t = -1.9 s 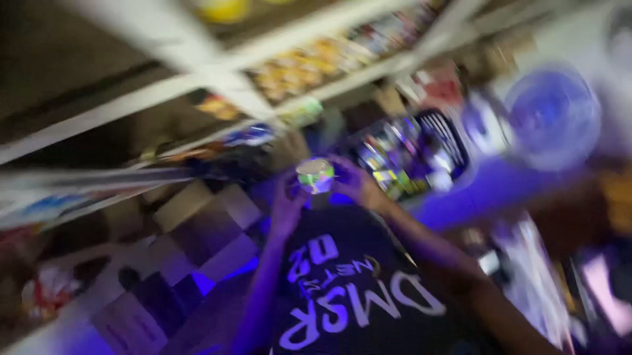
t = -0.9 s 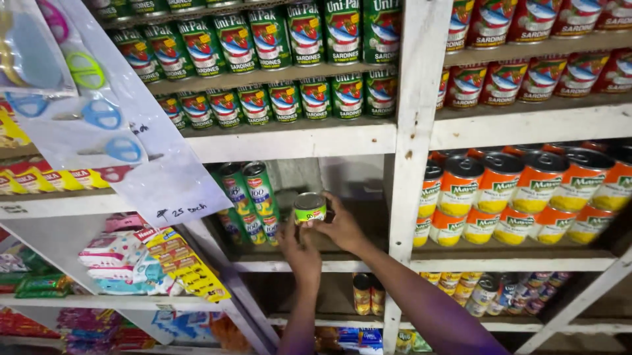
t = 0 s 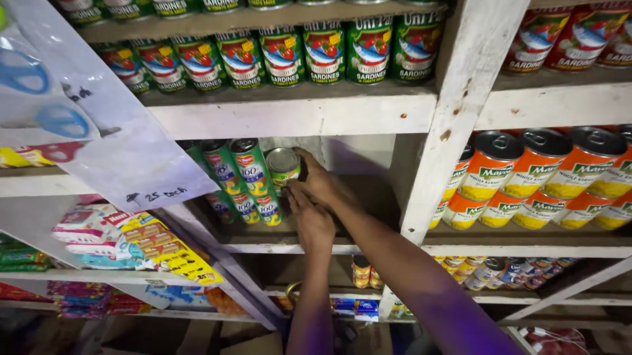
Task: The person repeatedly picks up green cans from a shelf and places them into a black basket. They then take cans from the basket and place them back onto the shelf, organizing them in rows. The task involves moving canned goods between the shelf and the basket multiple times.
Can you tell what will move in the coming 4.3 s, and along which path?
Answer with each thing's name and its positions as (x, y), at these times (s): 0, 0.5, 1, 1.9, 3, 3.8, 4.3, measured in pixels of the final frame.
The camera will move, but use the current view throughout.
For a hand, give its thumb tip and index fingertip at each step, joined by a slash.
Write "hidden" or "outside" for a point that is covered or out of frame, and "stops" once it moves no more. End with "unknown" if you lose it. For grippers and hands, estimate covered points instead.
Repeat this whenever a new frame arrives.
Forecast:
left hand: (316, 205)/(289, 183) (315, 204)/(287, 182) (315, 206)/(288, 183) (315, 207)/(293, 187) (314, 205)/(297, 190) (317, 207)/(301, 192) (317, 206)/(302, 192)
right hand: (289, 182)/(295, 148) (282, 183)/(290, 148) (281, 183)/(289, 149) (283, 181)/(285, 161) (278, 184)/(282, 159) (279, 176)/(286, 158) (282, 175)/(289, 161)

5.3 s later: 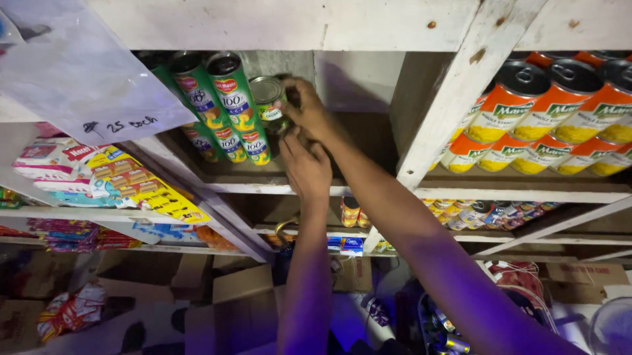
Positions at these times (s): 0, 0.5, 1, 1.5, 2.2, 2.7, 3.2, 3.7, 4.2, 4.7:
short dark-green fruit can: hidden hidden hidden (477, 310) (482, 319) (486, 325) (477, 343) (478, 334) (428, 277) (355, 217)
left hand: (314, 144)/(297, 127) (365, 236)/(365, 237) (464, 351)/(461, 349) outside/(451, 354) (478, 328)/(477, 321) (484, 329)/(483, 326) (456, 344)/(452, 345) (459, 335)/(451, 327) (415, 291)/(405, 277) (344, 237)/(330, 218)
right hand: (277, 102)/(284, 84) (410, 288)/(405, 282) outside outside (492, 331)/(500, 326) (488, 325)/(504, 324) outside (496, 344)/(488, 332) (449, 291)/(444, 269) (378, 236)/(375, 203)

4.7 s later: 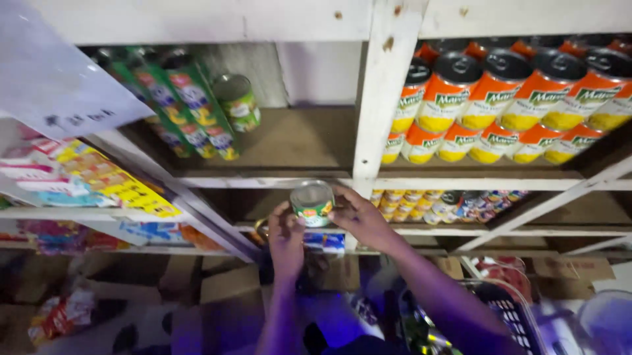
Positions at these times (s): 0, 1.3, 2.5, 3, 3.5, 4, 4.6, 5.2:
short dark-green fruit can: (313, 203) (226, 78) stops
left hand: (302, 221)/(291, 204) (263, 122)/(229, 107) (280, 131)/(238, 117) (276, 133)/(236, 118) (277, 128)/(233, 119) (275, 127)/(234, 119) (276, 130)/(237, 118) (278, 132)/(242, 120)
right hand: (331, 218)/(330, 190) (221, 99)/(235, 60) (275, 96)/(276, 105) (265, 94)/(268, 97) (263, 92)/(266, 91) (262, 91)/(264, 94) (262, 89)/(259, 94) (263, 96)/(265, 97)

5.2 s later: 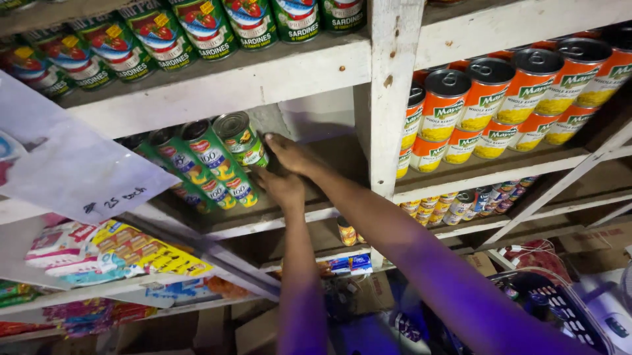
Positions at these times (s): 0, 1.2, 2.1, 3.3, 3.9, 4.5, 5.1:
short dark-green fruit can: hidden (482, 310) (482, 310) (526, 333) (491, 312) (418, 278) (317, 203)
left hand: (287, 167)/(251, 163) (490, 351)/(484, 347) (479, 316)/(468, 310) (501, 329)/(501, 329) (496, 321)/(479, 293) (422, 294)/(397, 273) (308, 220)/(294, 207)
right hand: (267, 137)/(267, 137) outside (498, 335)/(499, 322) (544, 336)/(534, 331) (507, 311)/(494, 305) (425, 298)/(425, 263) (330, 227)/(325, 194)

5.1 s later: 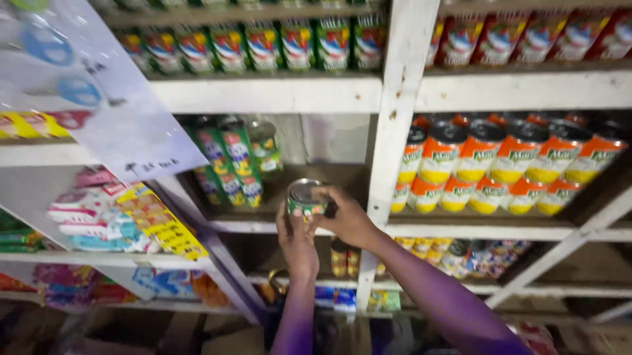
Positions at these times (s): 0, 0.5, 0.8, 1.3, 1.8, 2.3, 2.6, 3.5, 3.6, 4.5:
short dark-green fruit can: (307, 199) (271, 135) (261, 131) (256, 130) (252, 128) (251, 121) stops
left hand: (296, 213)/(288, 202) (286, 161)/(268, 145) (285, 160)/(264, 143) (290, 174)/(262, 156) (292, 173)/(265, 155) (293, 174)/(272, 157) (318, 224)/(315, 214) outside outside outside
right hand: (313, 221)/(315, 193) (273, 148)/(281, 123) (261, 138)/(268, 114) (258, 138)/(261, 113) (252, 137)/(258, 115) (264, 141)/(278, 113) (375, 312)/(372, 303) outside outside outside

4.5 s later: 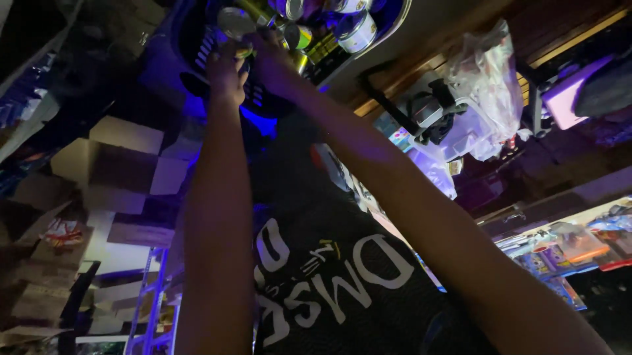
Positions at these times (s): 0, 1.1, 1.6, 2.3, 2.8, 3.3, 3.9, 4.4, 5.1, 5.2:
short dark-green fruit can: (235, 28) (228, 142) (121, 224) outside outside hidden hidden hidden hidden hidden
left hand: (228, 46)/(222, 43) (201, 131)/(217, 118) (136, 217)/(93, 191) outside outside outside outside (156, 158)/(146, 142) (294, 62)/(287, 51) (305, 59)/(295, 52)
right hand: (254, 62)/(244, 31) (256, 133)/(231, 101) (179, 192)/(142, 154) outside unknown

